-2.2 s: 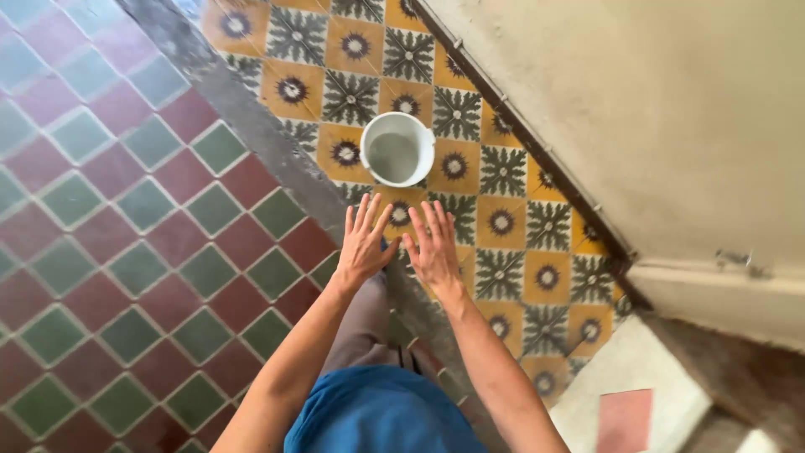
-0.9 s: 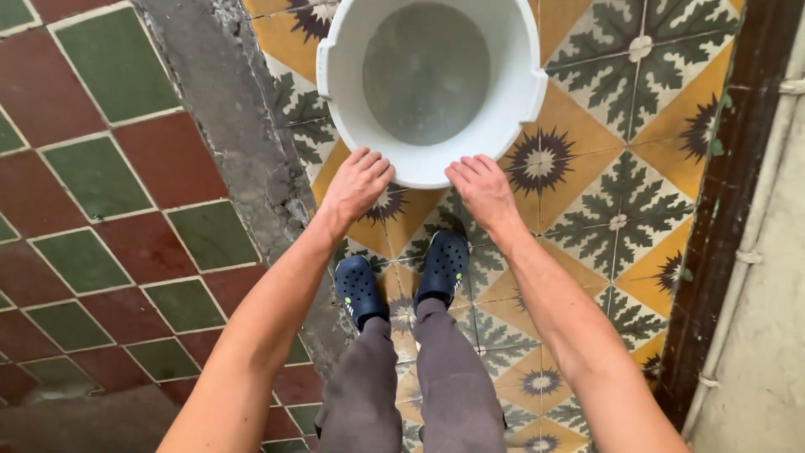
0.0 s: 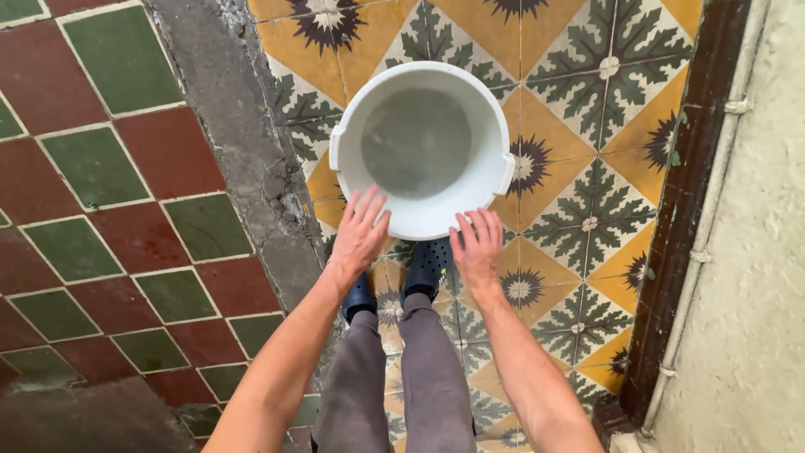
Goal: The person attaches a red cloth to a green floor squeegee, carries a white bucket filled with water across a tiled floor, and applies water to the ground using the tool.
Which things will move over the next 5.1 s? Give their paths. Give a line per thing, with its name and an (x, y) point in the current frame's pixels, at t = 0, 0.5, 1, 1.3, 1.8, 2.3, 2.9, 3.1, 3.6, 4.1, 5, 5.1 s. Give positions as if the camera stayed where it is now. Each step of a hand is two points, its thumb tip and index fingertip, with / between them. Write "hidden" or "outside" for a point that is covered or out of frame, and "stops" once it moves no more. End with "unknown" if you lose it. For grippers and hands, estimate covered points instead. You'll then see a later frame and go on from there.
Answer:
white plastic bucket: (423, 150) (424, 150) (420, 156) (425, 199) (455, 247) (499, 226) (502, 220) (500, 223) (505, 238) (534, 284) (538, 348) (538, 351)
left hand: (386, 221)/(388, 212) (326, 163)/(376, 127) (330, 173)/(351, 118) (330, 200)/(354, 143) (367, 244)/(383, 187) (423, 222)/(435, 173) (432, 209)/(438, 171) (430, 209)/(433, 176) (436, 220)/(441, 189) (481, 265)/(489, 228) (511, 319)/(523, 293) (511, 326)/(522, 300)
right hand: (452, 228)/(457, 215) (497, 175)/(487, 138) (493, 183)/(494, 146) (498, 229)/(509, 184) (542, 266)/(551, 225) (582, 241)/(590, 204) (581, 236)/(584, 199) (581, 237)/(583, 202) (586, 258)/(588, 223) (599, 307)/(607, 275) (585, 386)/(596, 360) (582, 389)/(593, 363)

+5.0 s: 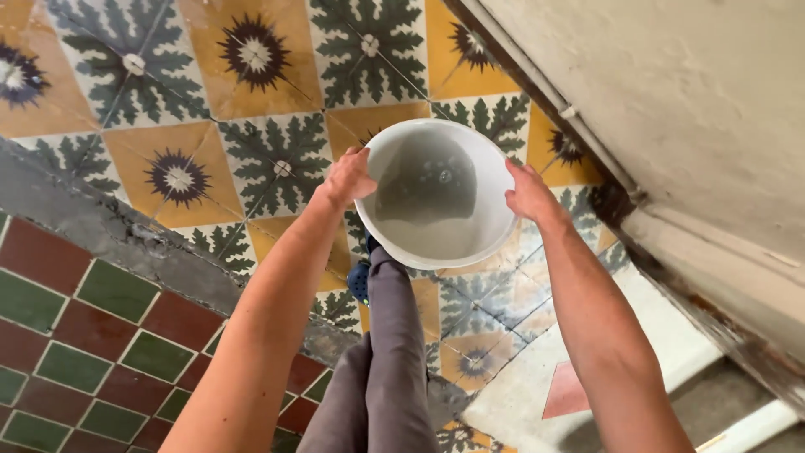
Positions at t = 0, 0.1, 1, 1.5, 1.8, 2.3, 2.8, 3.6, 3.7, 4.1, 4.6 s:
white plastic bucket: (435, 194) (437, 197) (424, 206) (380, 258) (381, 297) (416, 333) (480, 367) (577, 376) (575, 373) (581, 395) (595, 421)
left hand: (366, 186)/(371, 155) (370, 192)/(376, 162) (350, 208)/(350, 172) (322, 279)/(310, 255) (329, 330)/(313, 302) (356, 364)/(350, 329) (421, 380)/(421, 351) (525, 363)/(528, 330) (520, 354)/(524, 321) (530, 370)/(538, 340) (563, 408)/(566, 383)
right hand: (509, 194)/(508, 162) (509, 199)/(509, 166) (493, 202)/(492, 166) (440, 227)/(427, 198) (431, 261)/(414, 234) (474, 304)/(463, 278) (540, 356)/(533, 326) (635, 395)/(636, 366) (636, 399)/(637, 370) (637, 427)/(640, 398) (638, 436)/(641, 411)

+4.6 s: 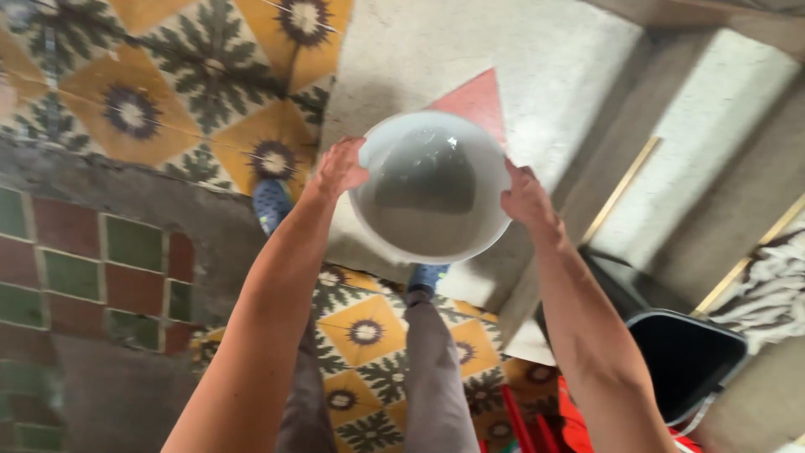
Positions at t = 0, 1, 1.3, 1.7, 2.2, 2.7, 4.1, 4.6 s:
white plastic bucket: (430, 187) (451, 268) (428, 291) (390, 368) outside outside outside outside
left hand: (362, 171)/(368, 143) (397, 251)/(397, 224) (374, 286)/(376, 258) (321, 404)/(306, 363) outside outside outside outside
right hand: (506, 192)/(506, 161) (516, 280)/(518, 251) (496, 291)/(493, 261) (460, 328)/(443, 295) (211, 400)/(164, 363) outside outside outside

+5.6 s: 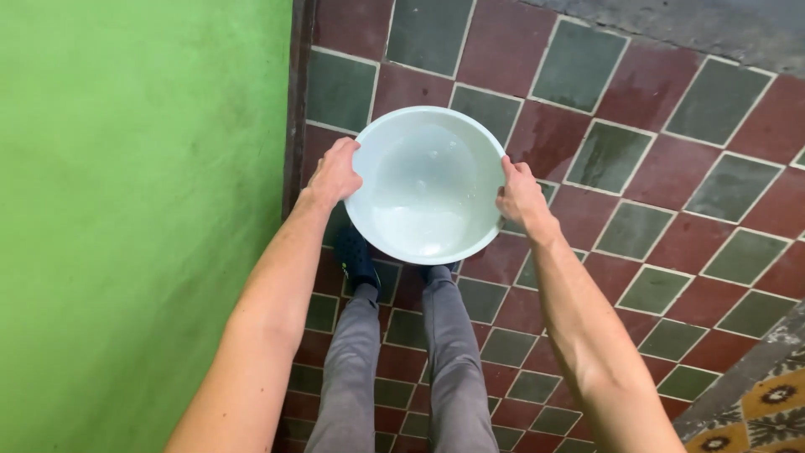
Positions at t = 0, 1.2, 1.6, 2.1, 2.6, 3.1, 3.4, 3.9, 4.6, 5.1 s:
white plastic bucket: (426, 185) (455, 195) (500, 215) (564, 230) (645, 260) (692, 300) (711, 312) (730, 322) (743, 370) (702, 386)
left hand: (350, 177)/(360, 150) (382, 180)/(389, 153) (432, 191)/(442, 164) (507, 206)/(511, 179) (583, 235)/(588, 209) (651, 277)/(654, 251) (667, 288)/(667, 262) (691, 297)/(688, 271) (707, 340)/(708, 325) (657, 351)/(658, 333)
right hand: (501, 192)/(502, 160) (528, 209)/(530, 178) (571, 234)/(575, 204) (627, 250)/(627, 221) (715, 279)/(715, 250) (744, 321)/(744, 293) (770, 336)/(766, 309) (785, 350)/(785, 325) (793, 404)/(794, 378) (770, 424)/(766, 400)

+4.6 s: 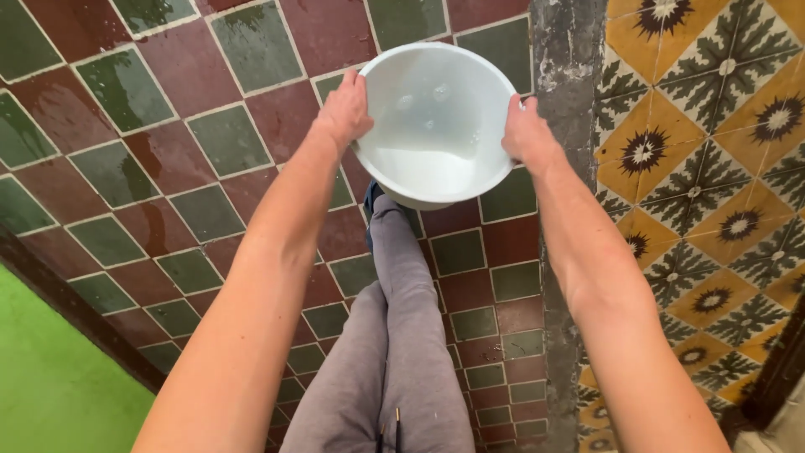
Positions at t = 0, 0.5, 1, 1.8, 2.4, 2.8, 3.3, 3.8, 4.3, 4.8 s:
white plastic bucket: (435, 126) (447, 175) (453, 226) (331, 269) (231, 307) (185, 334) (159, 374) (185, 391) (242, 414) (305, 417)
left hand: (362, 113)/(362, 93) (381, 161)/(377, 141) (388, 226)/(378, 204) (275, 271)/(267, 254) (188, 328)/(178, 311) (147, 350)/(138, 331) (121, 388)/(116, 369) (150, 403)/(144, 383) (203, 424)/(198, 406) (259, 423)/(257, 406)
right hand: (515, 134)/(515, 102) (527, 178)/(526, 151) (522, 222)/(520, 193) (381, 262)/(380, 242) (268, 282)/(262, 264) (220, 319)/(215, 299) (190, 363)/(188, 346) (215, 379)/(210, 364) (278, 408)/(273, 391) (348, 411)/(346, 398)

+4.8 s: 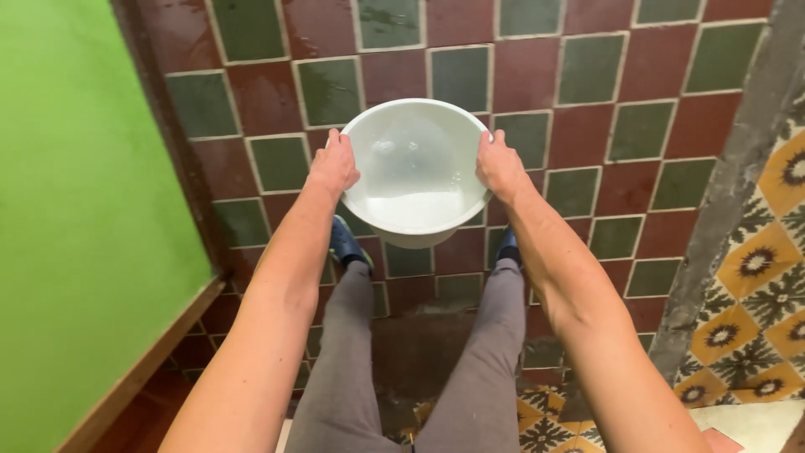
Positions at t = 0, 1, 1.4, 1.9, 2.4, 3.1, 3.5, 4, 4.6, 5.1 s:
white plastic bucket: (415, 172) (618, 216) (618, 257) (501, 287) (361, 303) (294, 349) (310, 355) (299, 347) (339, 367) (458, 361)
left hand: (344, 168)/(342, 148) (565, 191)/(566, 170) (562, 229)/(566, 210) (440, 283)/(435, 263) (308, 316)/(300, 297) (249, 372)/(242, 351) (266, 373)/(260, 354) (253, 370)/(249, 349) (292, 384)/(288, 364) (407, 371)/(402, 353)
right hand: (487, 164)/(486, 145) (681, 237)/(682, 215) (683, 284)/(685, 261) (566, 286)/(563, 267) (413, 284)/(410, 267) (334, 328)/(326, 310) (347, 332)/(343, 317) (340, 326)/(336, 310) (390, 358)/(378, 335) (516, 357)/(508, 336)

